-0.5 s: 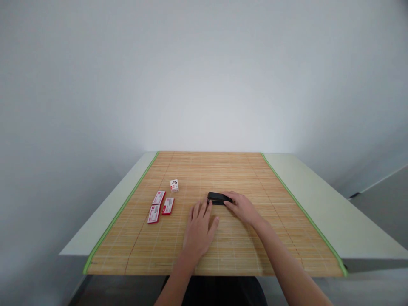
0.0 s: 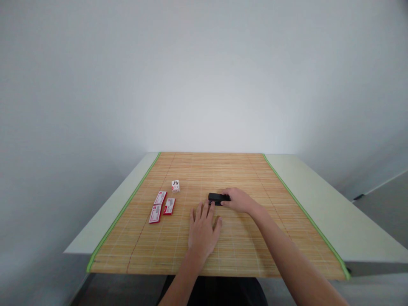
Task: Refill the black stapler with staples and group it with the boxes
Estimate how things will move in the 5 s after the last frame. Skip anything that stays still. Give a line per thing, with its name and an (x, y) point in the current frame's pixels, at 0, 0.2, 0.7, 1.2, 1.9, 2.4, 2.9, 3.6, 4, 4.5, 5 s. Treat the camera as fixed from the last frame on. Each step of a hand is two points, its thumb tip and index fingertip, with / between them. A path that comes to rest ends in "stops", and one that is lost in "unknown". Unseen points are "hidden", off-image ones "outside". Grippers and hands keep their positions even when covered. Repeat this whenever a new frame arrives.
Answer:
black stapler: (219, 199) (214, 197) (230, 199) stops
red and white staple box: (169, 207) (169, 207) (169, 207) (169, 207) (216, 221) (221, 222) (221, 226) (215, 227) (214, 227) (220, 227) (223, 226)
silver strip of staples: hidden hidden hidden hidden hidden hidden hidden hidden (217, 225) (222, 223) (227, 221)
left hand: (219, 219)/(216, 202) (215, 219)/(216, 202) (213, 218)/(216, 201) (198, 213)/(195, 200) (212, 228)/(220, 216) (213, 230)/(213, 219) (213, 233)/(212, 222) stops
right hand: (223, 203)/(218, 198) (213, 200)/(212, 196) (253, 195)/(250, 190) (258, 200)/(260, 190) (260, 209)/(262, 207) (236, 230)/(231, 224) (232, 230)/(227, 219) (217, 227)/(214, 227) (217, 228)/(216, 228) (226, 222)/(225, 223) (231, 222)/(232, 228)

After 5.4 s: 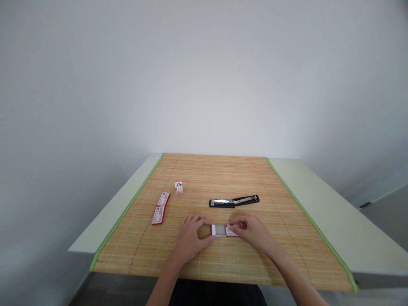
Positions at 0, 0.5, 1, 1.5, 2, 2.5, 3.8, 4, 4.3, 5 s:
black stapler: (234, 202) (234, 202) (234, 202) (234, 202) (234, 202) (233, 202) (228, 214) (230, 215) stops
silver strip of staples: (231, 226) hidden hidden hidden (228, 230) (225, 215) (222, 213) (222, 213) (220, 213) hidden
left hand: (213, 238)/(213, 226) (213, 238)/(213, 226) (213, 238)/(212, 226) (221, 242)/(218, 228) (215, 227)/(212, 211) (215, 210)/(214, 203) (219, 220)/(218, 211) stops
right hand: (234, 226)/(233, 226) (233, 233)/(233, 231) (241, 237)/(237, 227) (232, 238)/(229, 231) (226, 234)/(223, 233) (228, 216)/(227, 215) (226, 215)/(223, 212) (231, 216)/(230, 216) (226, 219)/(225, 219) (246, 210)/(243, 200)

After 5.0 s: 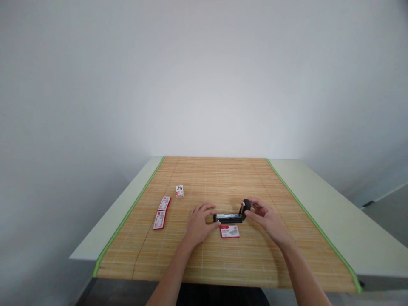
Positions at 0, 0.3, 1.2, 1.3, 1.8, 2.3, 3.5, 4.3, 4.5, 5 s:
black stapler: (233, 218) (225, 216) (244, 220) (244, 220) (243, 220) (236, 223) stops
red and white staple box: (229, 231) (229, 231) (227, 229) (221, 228) (215, 227) (228, 231) (229, 239) (229, 239) (229, 239) hidden
red and white staple box: (159, 220) (159, 220) (159, 220) (159, 220) (159, 220) (159, 220) (226, 229) (234, 236) stops
red and white staple box: (164, 203) (164, 203) (164, 203) (164, 203) (164, 203) (164, 203) (164, 203) (166, 204) (180, 205) (227, 228)
left hand: (220, 224)/(219, 215) (220, 223)/(219, 215) (228, 240)/(231, 217) (225, 236)/(226, 215) (218, 238)/(213, 219) (233, 245)/(229, 225) (230, 242)/(231, 219) (168, 209)/(165, 195) (182, 213)/(180, 197) (231, 243)/(230, 218)
right hand: (247, 212)/(244, 203) (224, 220)/(218, 212) (242, 216)/(242, 208) (242, 216)/(242, 208) (245, 217)/(241, 209) (235, 219)/(232, 213) (241, 220)/(238, 211) stops

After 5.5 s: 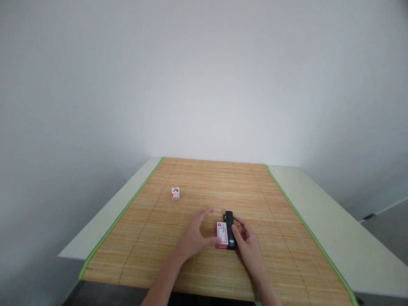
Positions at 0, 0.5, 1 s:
small white printed box: (175, 193) (189, 202) (218, 214)
left hand: (217, 237)/(212, 208) (191, 197)/(190, 196) (212, 207)/(213, 203)

